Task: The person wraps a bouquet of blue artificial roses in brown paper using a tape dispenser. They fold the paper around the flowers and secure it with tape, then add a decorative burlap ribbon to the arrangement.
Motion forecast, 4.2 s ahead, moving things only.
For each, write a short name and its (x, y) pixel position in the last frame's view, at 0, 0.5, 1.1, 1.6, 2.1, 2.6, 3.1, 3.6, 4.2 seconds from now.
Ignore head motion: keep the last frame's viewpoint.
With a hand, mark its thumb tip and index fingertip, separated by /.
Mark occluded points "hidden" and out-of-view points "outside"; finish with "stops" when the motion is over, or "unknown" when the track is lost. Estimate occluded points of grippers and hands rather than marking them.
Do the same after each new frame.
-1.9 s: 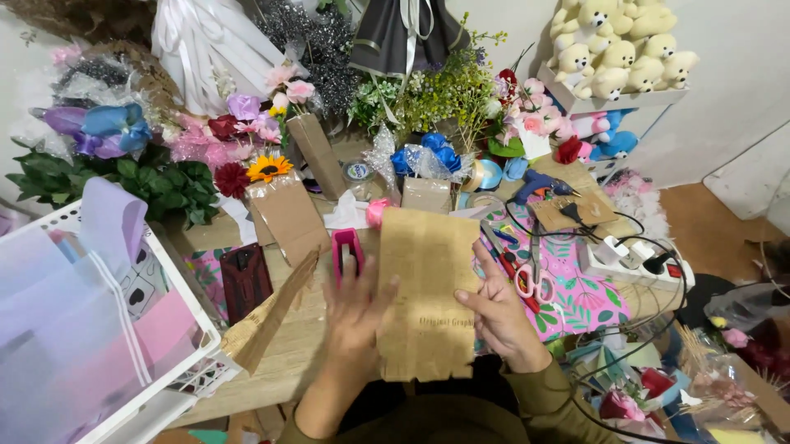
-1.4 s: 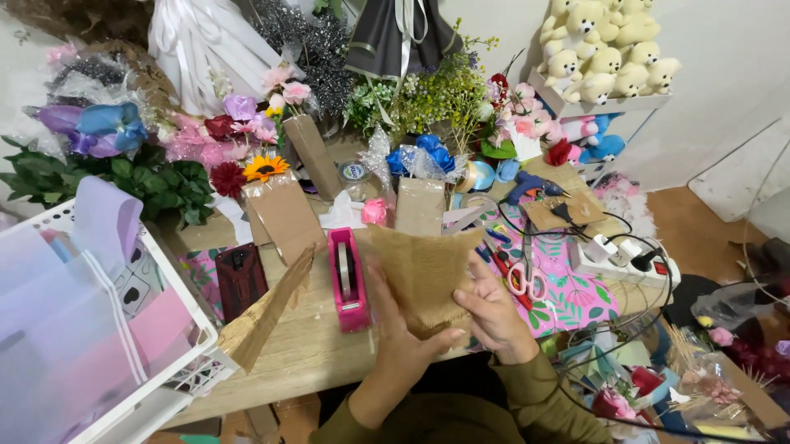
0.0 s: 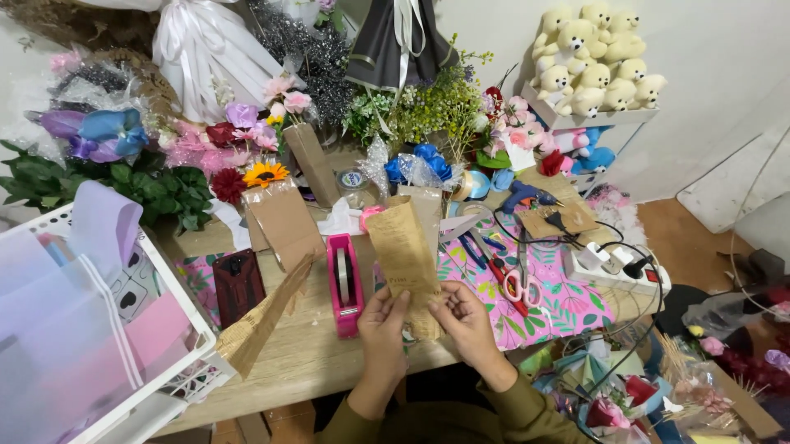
brown printed paper sheet: (405, 261) (402, 258) (412, 243) (421, 246) (381, 257) (384, 266) (345, 258) (330, 209) (359, 169)
blue rose bouquet on cardboard: (421, 189) (421, 189) (421, 189) (421, 189) (421, 189) (421, 189) (420, 205) (465, 213) (460, 242)
left hand: (407, 295)/(404, 284) (407, 292)/(402, 291) (403, 283)/(391, 289) (418, 308)/(423, 287) (392, 295)/(404, 293) (402, 299)/(404, 301) (371, 291)/(370, 275) (360, 251)/(362, 240) (391, 244)/(393, 256)
right hand: (431, 304)/(429, 287) (433, 298)/(434, 304) (413, 307)/(427, 309) (418, 310)/(423, 311) (416, 306)/(421, 285) (424, 291)/(421, 281) (421, 253)/(440, 231) (449, 283)/(466, 250) (443, 293)/(462, 248)

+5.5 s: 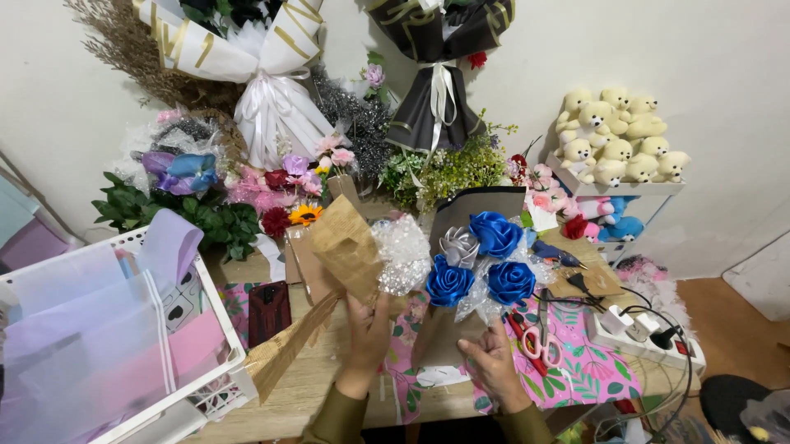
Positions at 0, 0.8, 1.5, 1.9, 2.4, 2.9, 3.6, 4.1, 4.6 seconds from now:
brown printed paper sheet: (347, 250) (375, 226) (316, 222) (346, 203) (379, 166) (477, 194) (333, 259) (370, 240) (377, 247)
blue rose bouquet on cardboard: (469, 281) (468, 269) (448, 269) (455, 268) (468, 271) (425, 267) (464, 259) (450, 269) (443, 274)
left hand: (384, 294)/(367, 260) (404, 279)/(388, 241) (354, 268)/(334, 231) (385, 259)/(357, 220) (413, 208)/(386, 181) (494, 265)/(484, 242) (375, 310)/(358, 281) (388, 283)/(383, 258) (390, 290)/(392, 265)
right hand: (458, 343)/(474, 302) (447, 343)/(467, 306) (440, 347)/(458, 311) (437, 346)/(453, 309) (436, 345)/(453, 309) (448, 345)/(464, 310) (444, 340)/(458, 307) (443, 338)/(461, 301) (441, 340)/(455, 306)

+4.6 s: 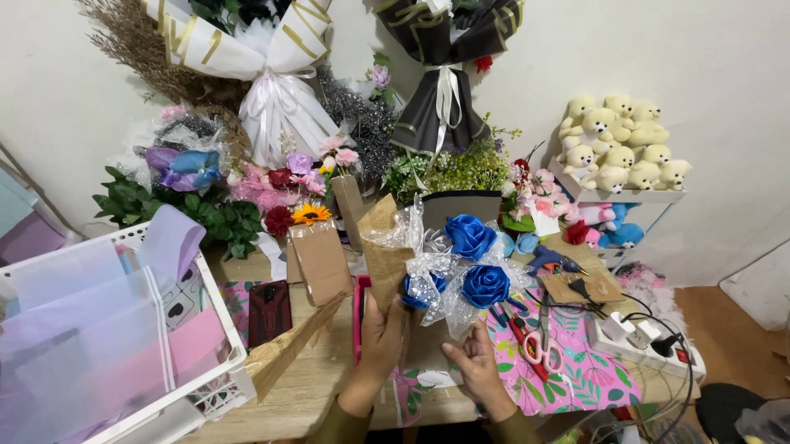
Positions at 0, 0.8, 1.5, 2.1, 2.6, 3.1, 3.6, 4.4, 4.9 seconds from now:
brown printed paper sheet: (384, 253) (377, 251) (373, 256) (390, 248) (409, 252) (409, 255) (413, 251) (485, 255) (570, 276)
blue rose bouquet on cardboard: (452, 281) (445, 269) (449, 278) (449, 254) (461, 256) (462, 258) (464, 257) (518, 270) (543, 288)
left hand: (397, 296)/(398, 270) (432, 307)/(381, 273) (433, 312)/(396, 269) (449, 310)/(415, 284) (451, 320)/(409, 270) (452, 316)/(428, 268) (448, 309)/(435, 274) (468, 309)/(461, 282) (500, 340)/(500, 297)
right hand: (445, 347)/(459, 313) (447, 337)/(472, 296) (453, 327)/(460, 312) (423, 319)/(459, 279) (424, 311)/(461, 270) (431, 305)/(466, 266) (427, 306)/(472, 266) (467, 303)/(474, 292) (501, 314)/(485, 304)

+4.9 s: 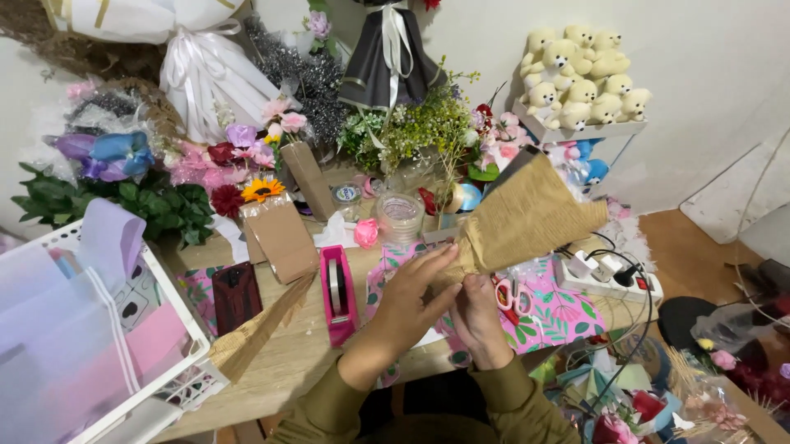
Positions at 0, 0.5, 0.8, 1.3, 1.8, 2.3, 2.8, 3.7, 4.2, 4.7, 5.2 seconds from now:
brown printed paper sheet: (525, 220) (422, 292) (283, 297) (243, 296) (286, 322) (408, 325) (416, 308) (413, 275) (374, 306) (366, 305) (387, 282)
blue rose bouquet on cardboard: (500, 234) (412, 286) (329, 307) (320, 306) (332, 308) (384, 304) (391, 314) (379, 325) (378, 327) (378, 325) (381, 313)
pink tape dispenser: (337, 294) (337, 294) (337, 294) (337, 294) (337, 294) (337, 294) (337, 294) (326, 269) stops
left hand: (459, 291)/(456, 249) (373, 360)/(365, 325) (302, 362)/(283, 334) (286, 372)/(268, 350) (284, 378)/(270, 343) (341, 368)/(345, 343) (357, 354)/(364, 326) (353, 338)/(352, 313) (350, 334)/(349, 309) stops
right hand: (462, 264)/(447, 256) (388, 361)/(381, 340) (369, 342)/(374, 315) (363, 327)/(375, 328) (384, 300)/(377, 283) (457, 298)/(455, 296) (470, 301)/(471, 294) (350, 289)/(363, 292) (341, 292)/(352, 295) (349, 292)/(359, 291) (377, 350)/(377, 353)

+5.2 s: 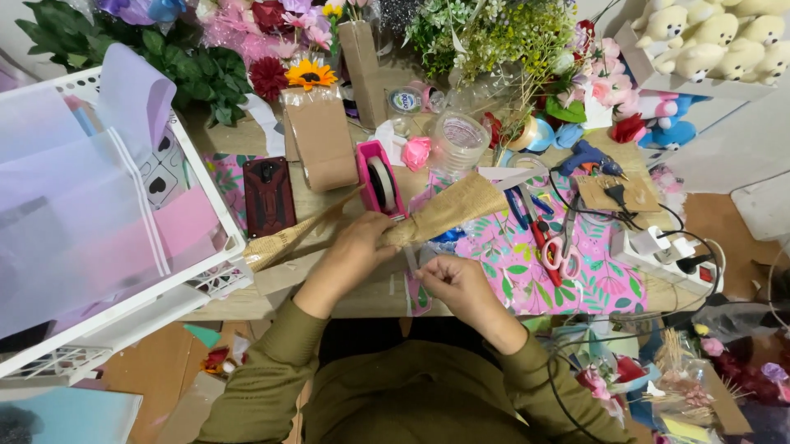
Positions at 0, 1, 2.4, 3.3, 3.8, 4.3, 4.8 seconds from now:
brown printed paper sheet: (447, 210) (449, 212) (465, 205) (457, 209) (467, 229) stops
blue rose bouquet on cardboard: (432, 241) (435, 244) (423, 255) (406, 264) (421, 268) (426, 271) (429, 271)
left hand: (397, 251)/(398, 226) (399, 254)/(396, 229) (405, 261)/(397, 210) (391, 234)/(390, 232) (393, 234)/(389, 231) (399, 237)/(402, 235) (399, 242)/(402, 243)
right hand: (421, 277)/(420, 280) (412, 267)/(422, 285) (417, 244)/(401, 229) (423, 258)/(403, 235) (422, 272)/(417, 260) (429, 278)/(423, 266) (430, 276)/(422, 263)

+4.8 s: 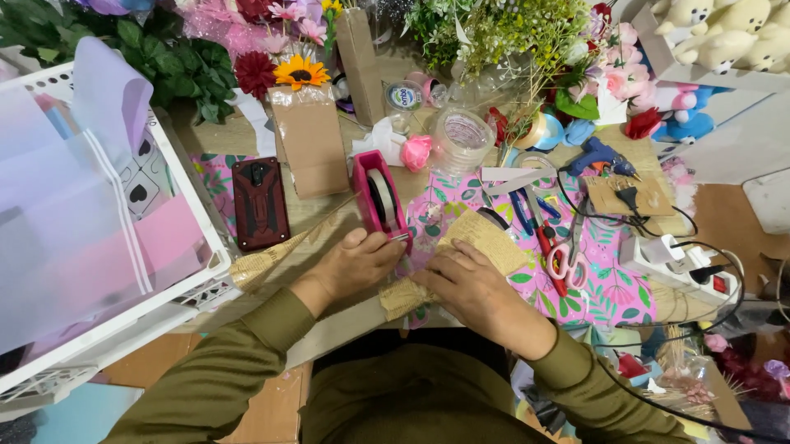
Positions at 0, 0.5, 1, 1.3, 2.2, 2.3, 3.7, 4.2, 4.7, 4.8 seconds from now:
brown printed paper sheet: (473, 244) (470, 248) (469, 249) (476, 258) (470, 291) (471, 288) (354, 128) (442, 64) (479, 74) (453, 86)
blue rose bouquet on cardboard: (426, 286) (423, 290) (424, 290) (423, 286) (432, 282) (433, 280) (432, 177) (510, 138) (536, 122) (518, 131)
folded brown paper sheet: (276, 255) (276, 255) (276, 255) (276, 255) (276, 255) (276, 255) (276, 255) (276, 255) (323, 224) (323, 232)
strip of clear tape: (406, 261) (402, 266) (403, 270) (408, 271) (385, 278) (389, 277) hidden hidden hidden hidden
left hand: (395, 253)/(398, 254) (393, 252)/(394, 254) (396, 260)/(395, 263) (396, 265)/(397, 262) (408, 312)/(406, 307) (397, 305)/(411, 300) (406, 241)/(401, 213) (479, 202)/(462, 156) (321, 227)/(306, 190) (305, 229)/(303, 194)
right hand: (427, 292)/(418, 278) (427, 294)/(417, 281) (430, 296)/(418, 282) (435, 302)/(425, 295) (448, 339)/(426, 337) (450, 334)/(429, 331) (471, 252)/(515, 200) (478, 216)/(495, 179) (502, 197)/(518, 174) (492, 202)/(507, 181)

